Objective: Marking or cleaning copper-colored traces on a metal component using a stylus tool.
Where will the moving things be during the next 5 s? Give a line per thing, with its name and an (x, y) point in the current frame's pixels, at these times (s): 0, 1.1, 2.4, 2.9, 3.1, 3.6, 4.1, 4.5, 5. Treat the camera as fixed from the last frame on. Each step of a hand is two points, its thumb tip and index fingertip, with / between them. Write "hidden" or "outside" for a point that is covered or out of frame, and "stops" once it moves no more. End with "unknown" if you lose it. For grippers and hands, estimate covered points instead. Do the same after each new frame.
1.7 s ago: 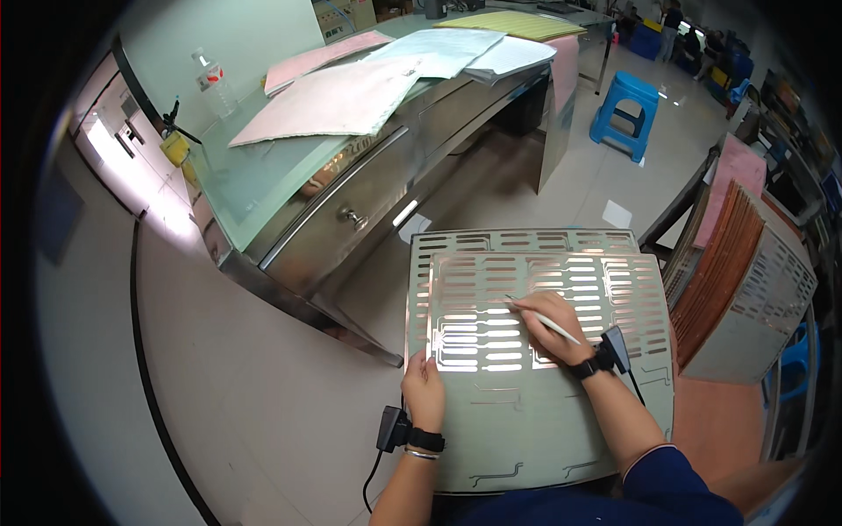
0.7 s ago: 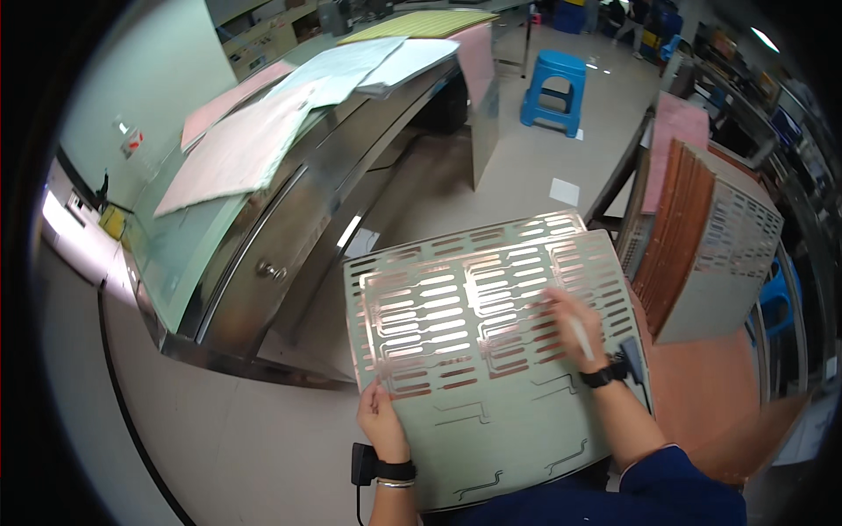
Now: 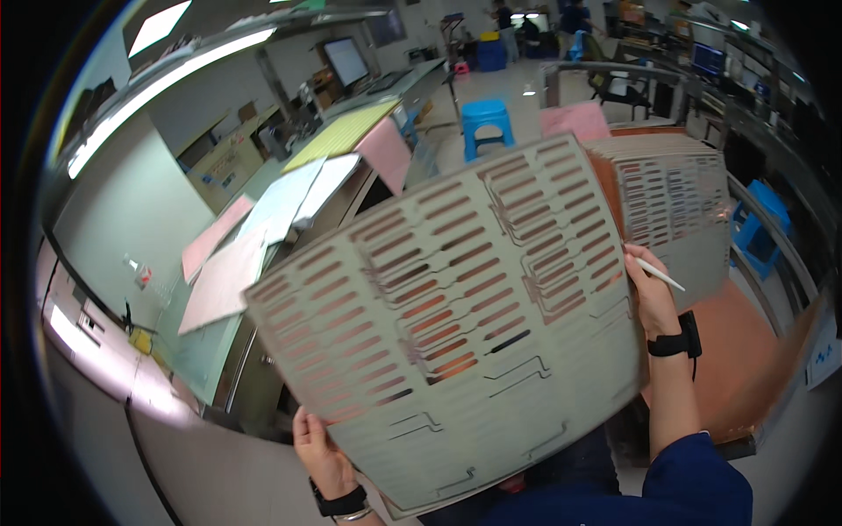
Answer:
green circuit panel with copper traces: (460, 329) (565, 321) (737, 351) (681, 246) (672, 240) (663, 237) stops
green circuit panel with copper traces: (410, 512) (410, 512) (410, 512) (410, 512) (410, 512) (467, 398) stops
white stylus tool: (657, 274) hidden hidden (658, 288) (650, 293) (578, 413) (560, 424) (562, 424) (547, 454)
left hand: (311, 417)/(313, 402) (403, 388)/(405, 360) (669, 369)/(673, 365) (625, 340)/(630, 332) (456, 389)/(460, 379) (360, 482)/(371, 487) (363, 475)/(381, 482) stops
right hand: (627, 256)/(617, 250) (681, 307)/(674, 296) (725, 377)/(729, 373) (655, 275)/(670, 264) (646, 281)/(654, 269) (559, 410)/(554, 402) (549, 424)/(537, 415) (551, 423)/(538, 415) (538, 454)/(522, 451)

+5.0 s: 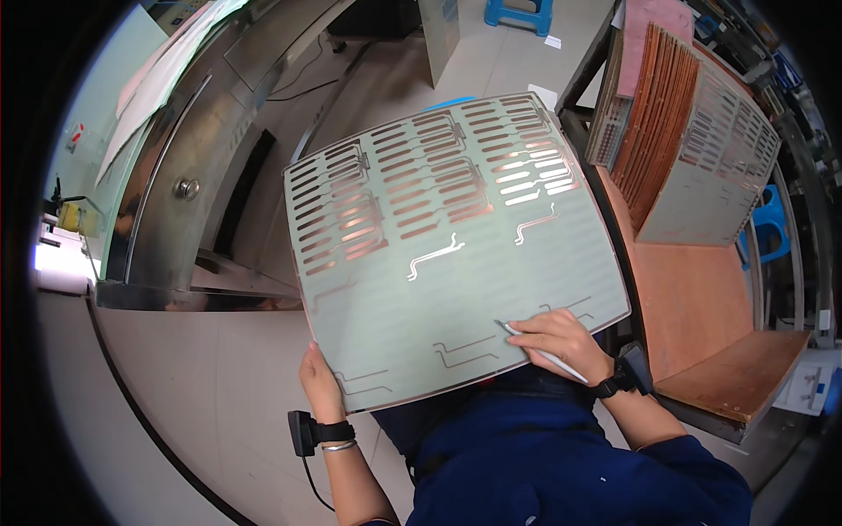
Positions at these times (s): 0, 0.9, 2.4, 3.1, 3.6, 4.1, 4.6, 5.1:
green circuit panel with copper traces: (450, 252) (452, 253) (431, 242) (448, 232) (462, 212) (547, 197) (513, 229) (455, 234)
white stylus tool: (545, 352) (527, 385) (567, 265) (645, 192) (671, 205) (668, 222) (664, 236) (660, 249)
left hand: (311, 343)/(331, 346) (311, 342)/(330, 344) (327, 364)/(345, 377) (306, 346)/(321, 357) (271, 277)/(274, 267) (286, 255)/(273, 240) (317, 308)/(326, 273) (308, 316)/(307, 291)
right hand: (531, 349)/(517, 342) (515, 382)/(498, 371) (548, 250)/(543, 231) (624, 162)/(611, 160) (654, 171)/(644, 163) (708, 182)/(698, 153) (621, 237)/(602, 218) (662, 230)/(645, 214)

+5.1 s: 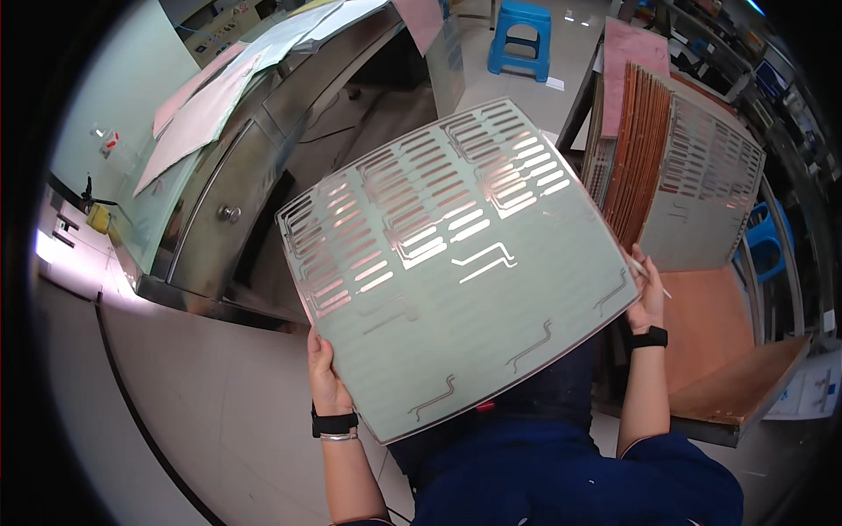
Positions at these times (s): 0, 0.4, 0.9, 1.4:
green circuit panel with copper traces: (457, 270) (454, 287) stops
white stylus tool: (647, 275) (635, 291) (554, 330) (551, 333)
right hand: (648, 258)/(631, 245) (629, 273)/(631, 252) (547, 325)/(536, 304) (546, 329)/(535, 310)

